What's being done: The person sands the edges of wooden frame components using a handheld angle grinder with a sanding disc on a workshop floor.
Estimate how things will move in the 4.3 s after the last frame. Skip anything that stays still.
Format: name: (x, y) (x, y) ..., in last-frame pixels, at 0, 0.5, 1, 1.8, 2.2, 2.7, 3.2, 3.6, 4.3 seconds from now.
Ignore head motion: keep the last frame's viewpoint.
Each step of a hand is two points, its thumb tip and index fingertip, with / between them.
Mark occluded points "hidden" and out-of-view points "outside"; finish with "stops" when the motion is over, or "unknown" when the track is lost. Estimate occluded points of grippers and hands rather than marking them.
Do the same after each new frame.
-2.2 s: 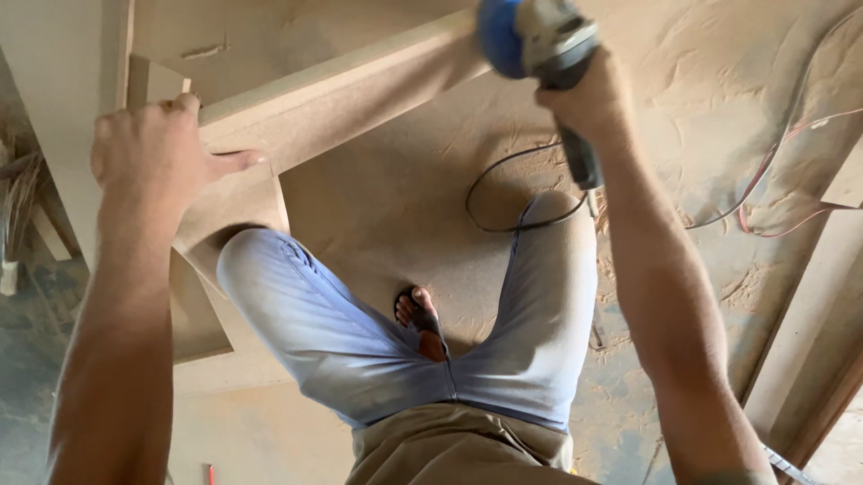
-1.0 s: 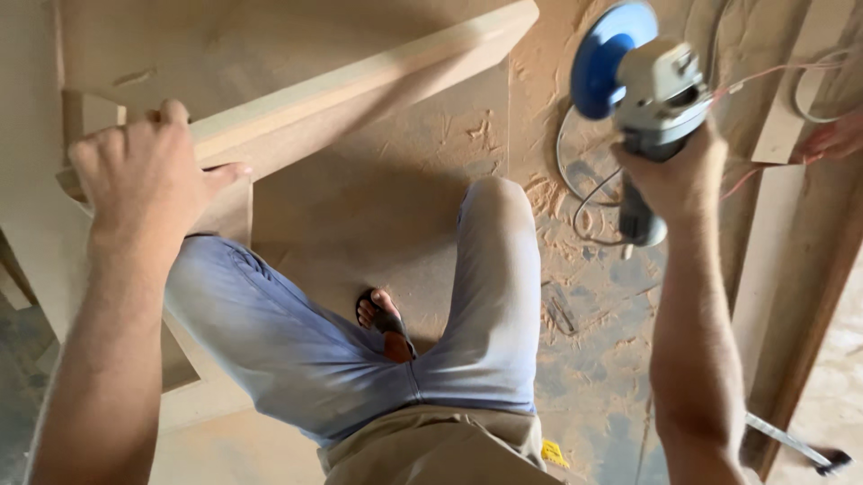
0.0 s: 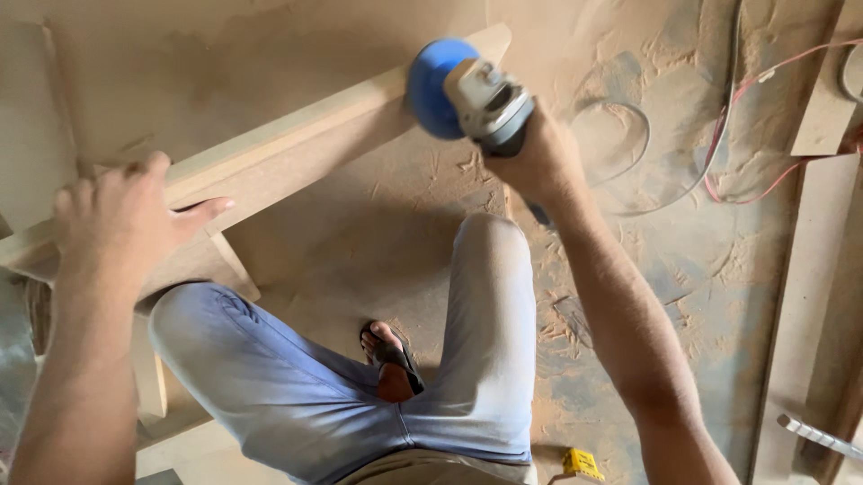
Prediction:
angle grinder with blue sanding disc: (496, 119) (551, 94) (557, 91) (597, 74) (448, 148) (601, 72) (584, 102) (473, 174) (196, 293)
L-shaped wooden frame piece: (263, 164) (276, 165) (281, 159) (280, 163) (272, 166) (279, 166) (285, 172) (226, 229) (288, 191)
left hand: (230, 209)/(158, 180) (232, 212)/(157, 187) (235, 211)/(163, 180) (236, 212)/(162, 185) (235, 214)/(157, 184) (239, 218)/(164, 193) (242, 216)/(178, 198) (175, 272)/(116, 254) (171, 284)/(141, 275)
right hand: (490, 153)/(523, 107) (536, 125)/(565, 77) (538, 125)/(561, 88) (570, 92)/(597, 65) (458, 184)/(486, 136) (577, 94)/(601, 67) (557, 128)/(573, 98) (455, 214)/(468, 157) (228, 329)/(219, 264)

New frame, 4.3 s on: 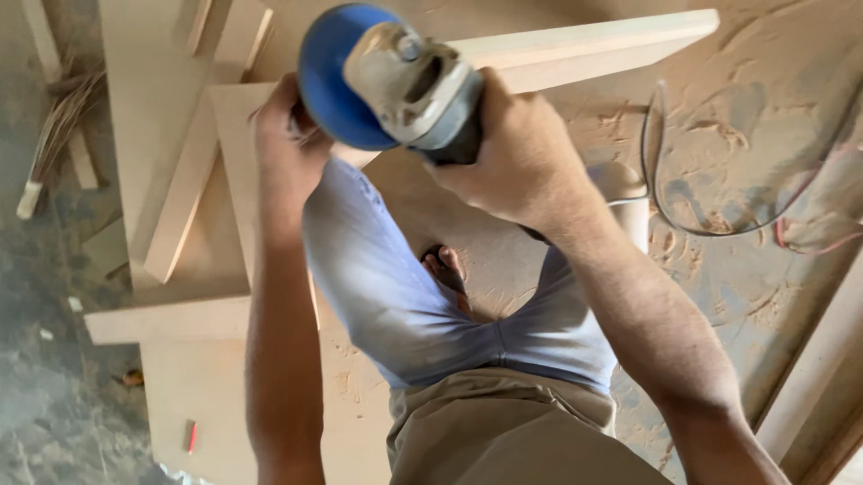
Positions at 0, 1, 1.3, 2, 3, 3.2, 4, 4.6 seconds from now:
angle grinder with blue sanding disc: (431, 110) (768, 73) (739, 63) (479, 125) (830, 70) (814, 71) (507, 115) (497, 109)
L-shaped wooden frame piece: (499, 65) (408, 80) (404, 88) (533, 67) (452, 115) (440, 122) (362, 136) (354, 138)
left hand: (340, 115)/(322, 92) (300, 135)/(271, 97) (331, 125)/(302, 106) (362, 139)/(337, 106) unknown
right hand: (442, 158)/(468, 91) (742, 78)/(755, 59) (706, 87)/(722, 59) (471, 175)/(486, 103) (793, 89)/(813, 70) (783, 83)/(801, 67) (507, 177)/(508, 99) (499, 166)/(498, 97)

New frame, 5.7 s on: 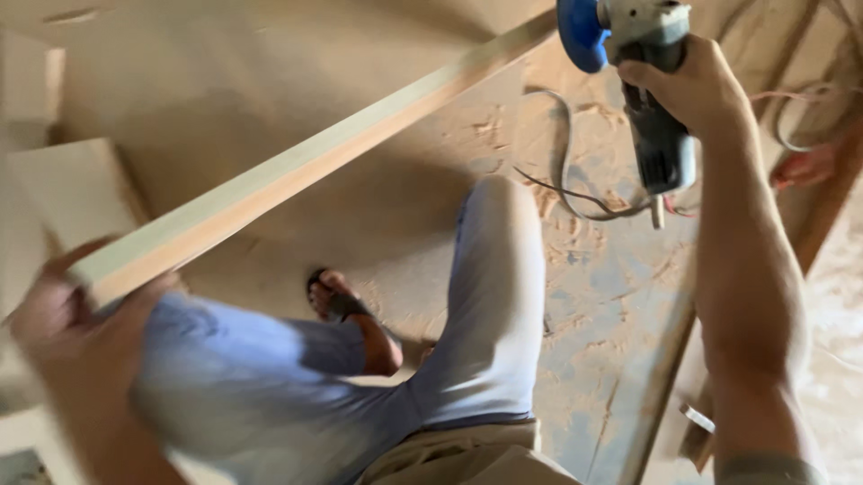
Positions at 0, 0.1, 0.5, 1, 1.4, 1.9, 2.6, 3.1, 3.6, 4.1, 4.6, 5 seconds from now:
angle grinder with blue sanding disc: (650, 65) (620, 66) (416, 184) (311, 228) (429, 146) (693, 75) (663, 122) (465, 182) (288, 236) (541, 114) (653, 95) (455, 184)
L-shaped wooden frame piece: (290, 172) (281, 180) (243, 210) (387, 140) (245, 206) (300, 209) (236, 139) (265, 170) (379, 125) (276, 168) (267, 181) (262, 171)
left hand: (168, 279)/(124, 255) (188, 264)/(142, 251) (224, 248)/(171, 230) (210, 254)/(166, 229) (198, 262)/(139, 242) (160, 303)/(111, 280) (149, 215)/(90, 201) (212, 226)/(149, 219) (196, 242)/(147, 227) (177, 260)/(119, 243) (138, 286)/(95, 265) (134, 277)/(93, 260)
right hand: (624, 75)/(637, 63) (598, 94)/(612, 69) (442, 247)/(428, 178) (341, 293)/(314, 206) (439, 208)/(432, 128) (664, 86)/(681, 56) (713, 111)/(658, 80) (447, 226)/(447, 195) (306, 299)/(298, 205) (532, 158)/(553, 109) (632, 109)/(646, 83) (471, 228)/(486, 169)

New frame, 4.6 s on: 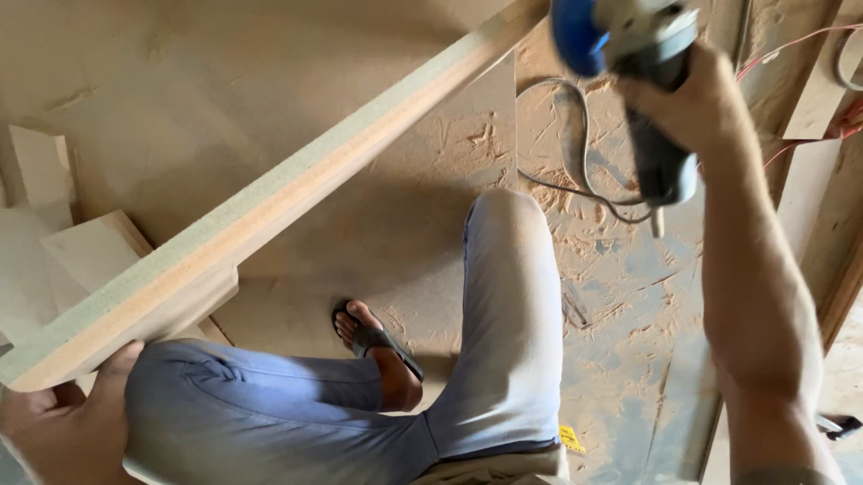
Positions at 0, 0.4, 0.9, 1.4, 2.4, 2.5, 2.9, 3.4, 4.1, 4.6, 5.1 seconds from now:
angle grinder with blue sanding disc: (647, 70) (433, 203) (633, 68) (562, 143) (295, 307) (359, 247) (611, 95) (502, 192) (224, 216) (324, 127) (427, 81)
L-shaped wooden frame piece: (249, 222) (245, 212) (243, 211) (228, 212) (322, 175) (189, 279) (233, 223) (216, 140) (195, 234) (170, 148) (159, 125)
left hand: (134, 347)/(90, 334) (130, 337)/(89, 328) (122, 350)/(81, 337) (161, 305)/(100, 290) (168, 311)/(104, 303) (172, 314)/(105, 317) (167, 299)/(96, 309) (157, 231)/(82, 219) (135, 233)/(52, 207) (139, 229)/(51, 206) (115, 219)/(14, 195)
right hand: (624, 90)/(638, 58) (456, 248)/(464, 183) (605, 93)/(624, 65) (539, 176)/(557, 126) (332, 357)/(327, 274) (391, 304)/(386, 225) (594, 121)/(597, 82) (528, 193)/(481, 153) (231, 261)/(245, 195) (318, 172)/(345, 111) (400, 116)/(422, 62)

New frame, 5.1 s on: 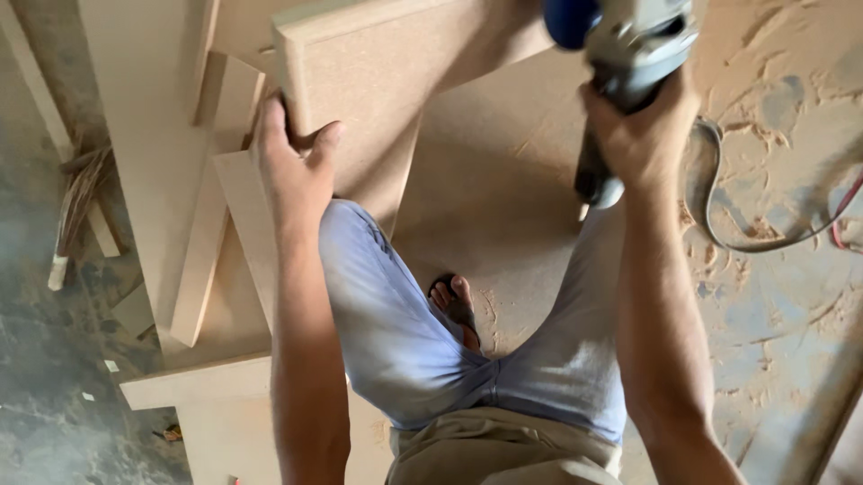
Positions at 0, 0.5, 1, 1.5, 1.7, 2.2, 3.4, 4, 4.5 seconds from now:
angle grinder with blue sanding disc: (627, 67) (457, 91) (475, 84) (640, 54) (546, 68) (456, 90) (488, 76) (474, 68) (664, 47)
L-shaped wooden frame piece: (398, 65) (383, 119) (395, 116) (412, 60) (399, 64) (386, 109) (402, 107) (405, 116) (433, 59)
left hand: (342, 128)/(290, 91) (357, 117)/(310, 79) (355, 116)/(306, 76) (351, 116)/(297, 73) (354, 117)/(294, 69) (361, 119)/(305, 72) (368, 119)/(316, 73) (368, 127)/(318, 85) (369, 129)/(317, 85)
right hand: (591, 93)/(627, 51) (441, 126)/(483, 76) (470, 125)/(510, 70) (607, 68)/(646, 32) (521, 95)/(561, 48) (437, 123)/(481, 65) (476, 113)/(512, 58) (471, 113)/(498, 55) (632, 58)/(657, 35)

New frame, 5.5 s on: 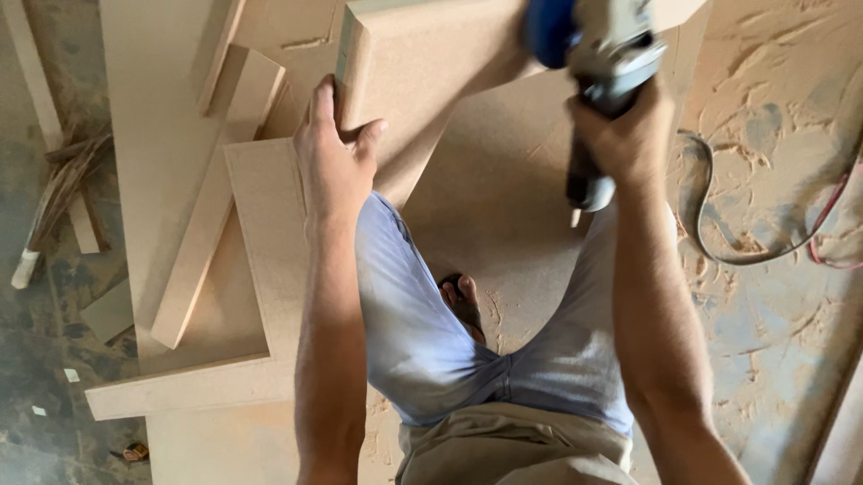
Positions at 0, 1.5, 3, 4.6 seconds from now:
angle grinder with blue sanding disc: (607, 74) (635, 90) (699, 145) (622, 165)
L-shaped wooden frame piece: (445, 61) (431, 69) (389, 101) hidden
left hand: (383, 124)/(334, 77) (384, 114)/(332, 71) (331, 124)/(287, 128) unknown
right hand: (572, 102)/(603, 62) (606, 104)/(618, 58) (711, 146)/(691, 124) (645, 157)/(612, 151)

